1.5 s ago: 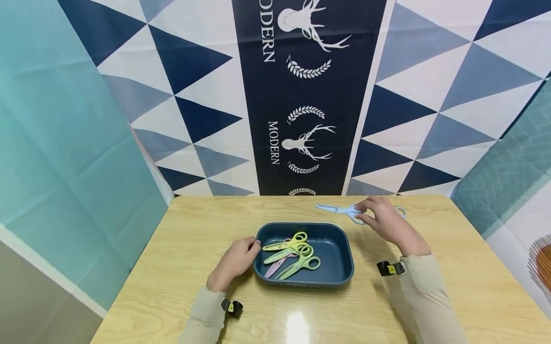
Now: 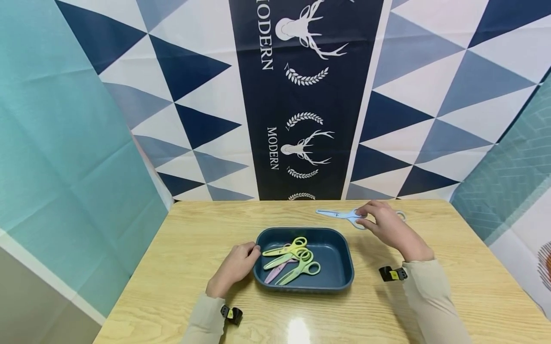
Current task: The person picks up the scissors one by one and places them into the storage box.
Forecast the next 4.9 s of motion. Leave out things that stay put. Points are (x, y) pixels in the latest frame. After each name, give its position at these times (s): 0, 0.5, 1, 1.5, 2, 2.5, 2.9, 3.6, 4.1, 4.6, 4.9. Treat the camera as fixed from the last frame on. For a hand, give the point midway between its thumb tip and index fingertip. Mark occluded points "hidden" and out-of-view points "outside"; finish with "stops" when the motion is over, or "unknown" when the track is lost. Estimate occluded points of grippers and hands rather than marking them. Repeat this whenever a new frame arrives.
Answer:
light blue scissors: (343, 216) (340, 218) (337, 218) (335, 220) (333, 220) (332, 221) (330, 223) (328, 225) (326, 227) stops
right hand: (366, 219) (363, 220) (361, 221) (359, 222) (357, 222) (356, 223) (353, 224) (350, 225) (349, 227) stops

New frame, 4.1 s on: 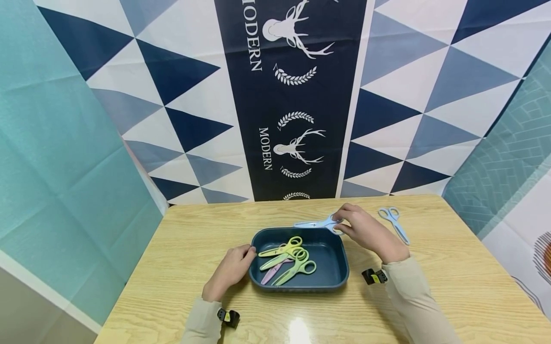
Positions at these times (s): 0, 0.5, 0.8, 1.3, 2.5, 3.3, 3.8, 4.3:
light blue scissors: (320, 225) (319, 226) (318, 226) (319, 227) (315, 229) (309, 234) (306, 235) (303, 235)
right hand: (342, 225) (341, 225) (340, 225) (342, 227) (337, 227) (330, 232) (327, 232) (324, 231)

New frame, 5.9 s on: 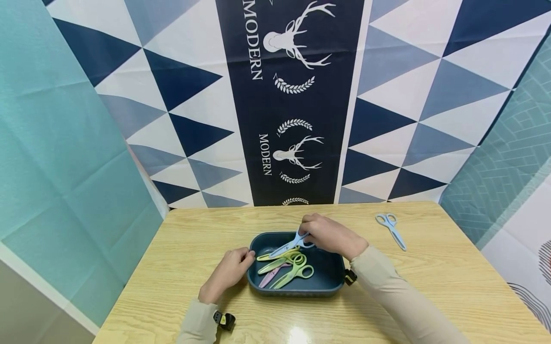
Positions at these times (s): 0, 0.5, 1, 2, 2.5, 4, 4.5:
light blue scissors: (291, 245) (288, 246) (286, 249) (279, 257) (278, 261) (278, 268) (279, 267)
right hand: (311, 238) (308, 241) (305, 243) (296, 249) (295, 254) stops

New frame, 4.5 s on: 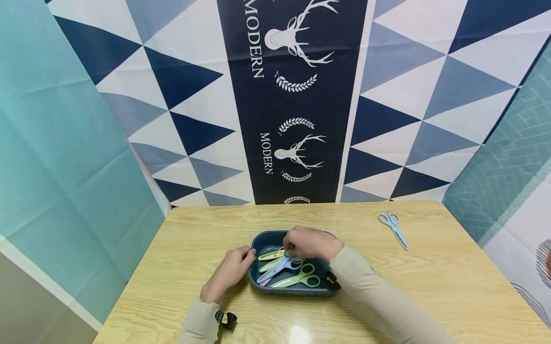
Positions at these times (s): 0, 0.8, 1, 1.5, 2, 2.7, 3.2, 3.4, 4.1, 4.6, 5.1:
right hand: (295, 256) (303, 252) (306, 251) (309, 248) (311, 243) (316, 235) (320, 233) (322, 232) (329, 231) (335, 228) (342, 227)

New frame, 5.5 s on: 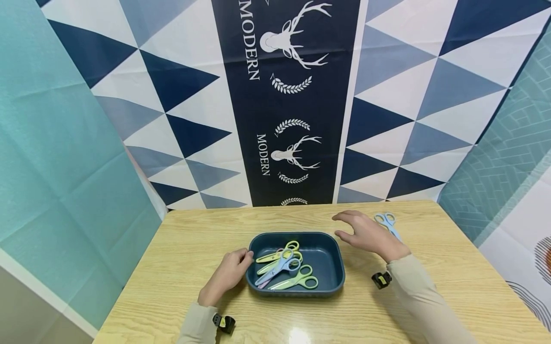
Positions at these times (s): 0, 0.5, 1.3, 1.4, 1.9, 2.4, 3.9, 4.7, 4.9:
right hand: (343, 225) (348, 225) (354, 223) (354, 223) (358, 222) (361, 223) (372, 225) (378, 228) (379, 229)

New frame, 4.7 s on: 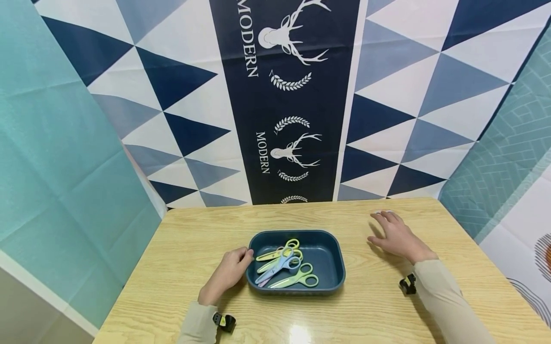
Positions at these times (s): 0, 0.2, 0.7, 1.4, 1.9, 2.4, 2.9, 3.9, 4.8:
light blue scissors: (391, 226) (391, 226) (391, 226) (391, 226) (390, 225) (390, 225) (388, 227) (374, 231) (375, 232)
right hand: (378, 226) (380, 227) (382, 228) (385, 232) (387, 232) (394, 239) (392, 242) (379, 245) (377, 226)

